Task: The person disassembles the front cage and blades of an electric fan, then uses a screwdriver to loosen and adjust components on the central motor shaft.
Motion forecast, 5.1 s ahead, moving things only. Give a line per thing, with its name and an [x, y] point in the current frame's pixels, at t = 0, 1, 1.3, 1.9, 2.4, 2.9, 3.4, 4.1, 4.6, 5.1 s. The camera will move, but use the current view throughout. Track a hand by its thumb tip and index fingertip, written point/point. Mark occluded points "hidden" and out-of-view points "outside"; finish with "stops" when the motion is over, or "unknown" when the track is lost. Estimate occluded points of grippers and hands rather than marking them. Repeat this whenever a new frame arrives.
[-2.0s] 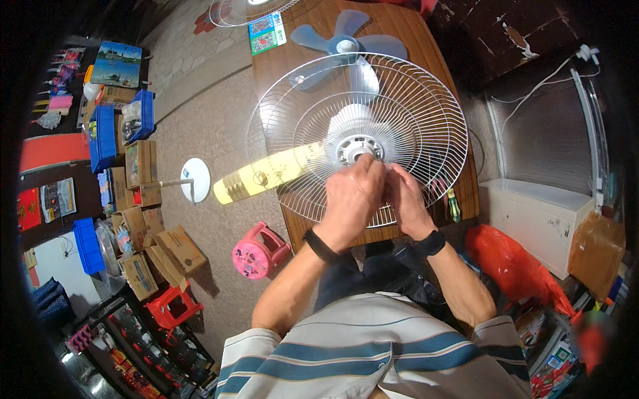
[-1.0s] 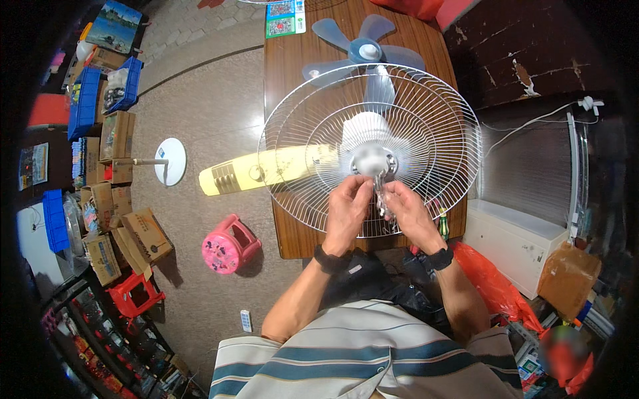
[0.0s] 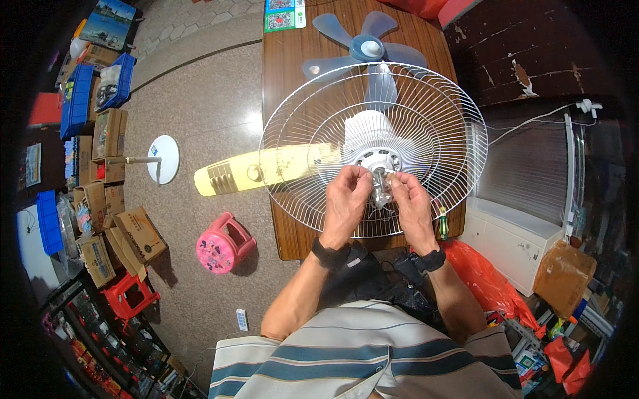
clear plastic film strip: [381, 194] [388, 207] [377, 200] [377, 216] [379, 213] [386, 211] [380, 195] [375, 206] [373, 213] [364, 206]
left hand: [366, 175]/[366, 177] [389, 230]/[386, 235] [381, 227]/[379, 227] [367, 186]/[373, 193] [372, 183]/[373, 184] [384, 181]/[384, 192] [399, 203]/[398, 201] [371, 172]/[372, 177] [362, 204]/[362, 205] [353, 184]/[355, 188]
right hand: [389, 181]/[383, 178] [390, 202]/[379, 201] [375, 195]/[366, 197] [373, 204]/[365, 210] [375, 205]/[370, 212] [382, 203]/[373, 203] [390, 204]/[379, 203] [374, 205]/[362, 204] [370, 210]/[367, 211] [383, 203]/[373, 195]

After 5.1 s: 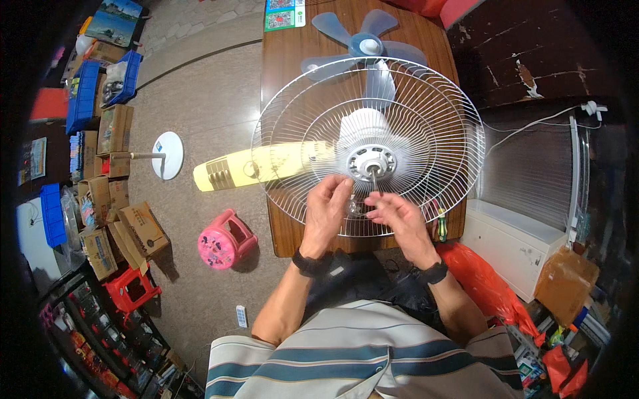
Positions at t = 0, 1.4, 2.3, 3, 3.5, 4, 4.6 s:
clear plastic film strip: [357, 204] [372, 193] [375, 190] [375, 190] [374, 182] stops
left hand: [346, 181]/[349, 186] [365, 192]/[367, 192] [364, 177]/[362, 179] [363, 176]/[362, 178] [360, 178]/[360, 178] [363, 177]/[360, 174] [363, 180]/[367, 170]
right hand: [377, 202]/[368, 194] [376, 183]/[365, 182] [378, 179]/[371, 176] [376, 185]/[370, 183] [378, 182]/[373, 175] [378, 184]/[376, 178] [381, 182]/[370, 179]

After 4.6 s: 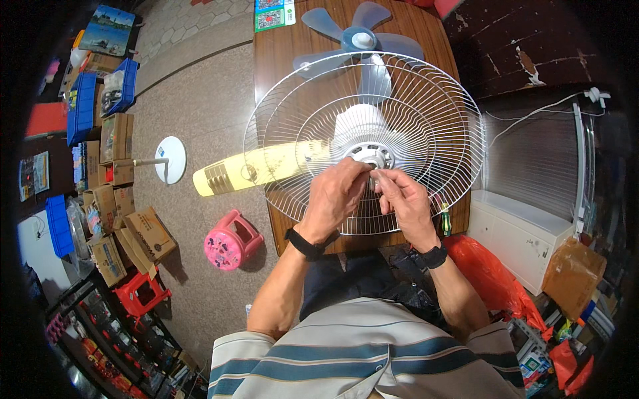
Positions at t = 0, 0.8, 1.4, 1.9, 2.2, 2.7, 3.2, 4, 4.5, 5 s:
clear plastic film strip: [373, 184] [372, 183] [371, 184] [376, 190] [379, 200] [365, 210] [385, 218] [376, 209] [385, 197] [390, 204]
left hand: [360, 179]/[364, 168] [354, 183]/[352, 176] [360, 178]/[357, 175] [362, 167]/[366, 162] [374, 212]/[375, 199] [355, 206]/[363, 196] [371, 223]/[372, 209] [355, 184]/[355, 168] [382, 215]/[385, 205] [361, 211]/[360, 210]
right hand: [378, 180]/[368, 177] [375, 181]/[367, 181] [372, 186]/[365, 186] [390, 177]/[370, 181] [385, 189]/[367, 190] [375, 199]/[368, 202] [380, 200]/[367, 204] [374, 202]/[367, 206] [382, 199]/[377, 192] [387, 193]/[377, 193]

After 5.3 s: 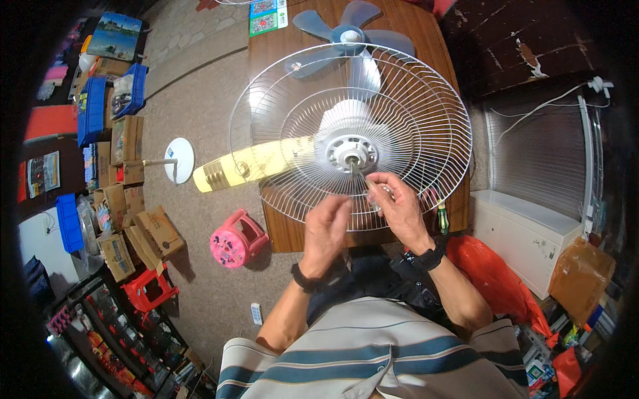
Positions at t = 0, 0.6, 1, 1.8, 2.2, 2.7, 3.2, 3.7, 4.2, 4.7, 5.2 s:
clear plastic film strip: [374, 196] [378, 206] [379, 206] [381, 190] [378, 197] [375, 205] [371, 213] stops
left hand: [344, 203]/[346, 202] [362, 219]/[368, 205] [356, 174]/[363, 176] [371, 197]/[367, 196] [382, 191]/[382, 185] [385, 201]/[384, 193] [343, 207]/[347, 200] [353, 179]/[364, 171] [348, 178]/[359, 173] [344, 175]/[353, 175] [343, 175]/[362, 174]
right hand: [368, 186]/[362, 185] [374, 190]/[362, 203] [375, 190]/[363, 206] [382, 189]/[373, 196] [381, 204]/[374, 192] [375, 216]/[376, 202] [367, 207]/[360, 205] [364, 208]/[353, 213] [368, 207]/[355, 209] stops

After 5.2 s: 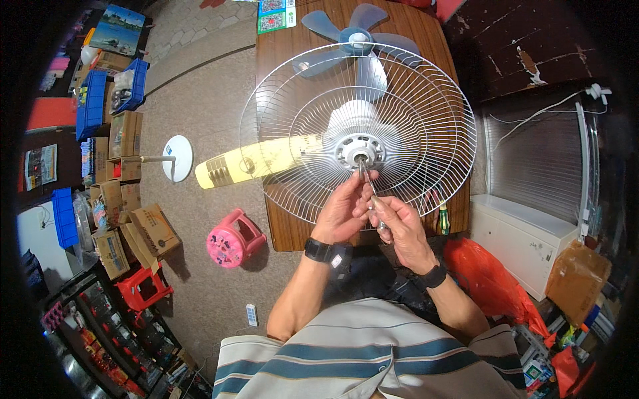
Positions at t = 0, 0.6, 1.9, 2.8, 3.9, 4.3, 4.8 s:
clear plastic film strip: [378, 213] [379, 213] [383, 211] [385, 174] [373, 209] [373, 202] [381, 195]
left hand: [350, 173]/[369, 173] [347, 166]/[356, 173] [362, 180]/[372, 182] [412, 212]/[412, 204] [359, 181]/[364, 183] [352, 151]/[357, 153] [323, 198]/[328, 198]
right hand: [375, 203]/[363, 207] [375, 203]/[364, 208] [381, 201]/[369, 209] [371, 213]/[371, 209] [375, 201]/[365, 205] [374, 205]/[368, 205] [378, 177]/[372, 178]

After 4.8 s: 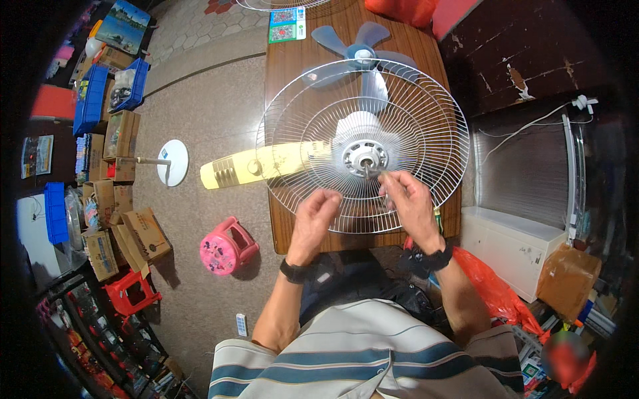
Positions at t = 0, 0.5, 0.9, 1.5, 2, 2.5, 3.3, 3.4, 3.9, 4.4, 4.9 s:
clear plastic film strip: [385, 196] [400, 179] [402, 192] [400, 200] [400, 202] [398, 205] [388, 205] [380, 202] [373, 193] [373, 190] [366, 205]
left hand: [332, 197]/[336, 199] [340, 214]/[341, 219] [359, 190]/[366, 184] [368, 171]/[376, 167] [362, 172]/[370, 171] [367, 173]/[373, 170] [349, 171]/[352, 173] [349, 175]/[350, 178] [353, 180]/[355, 186] [356, 179]/[359, 184] [357, 172]/[360, 178]
right hand: [384, 179]/[376, 180] [395, 159]/[388, 161] [398, 170]/[394, 179] [399, 181]/[393, 193] [397, 185]/[389, 196] [395, 189]/[387, 199] [386, 191]/[382, 192] [382, 191]/[378, 189] [372, 179]/[366, 182] [371, 178]/[370, 178] [350, 199]/[352, 192]

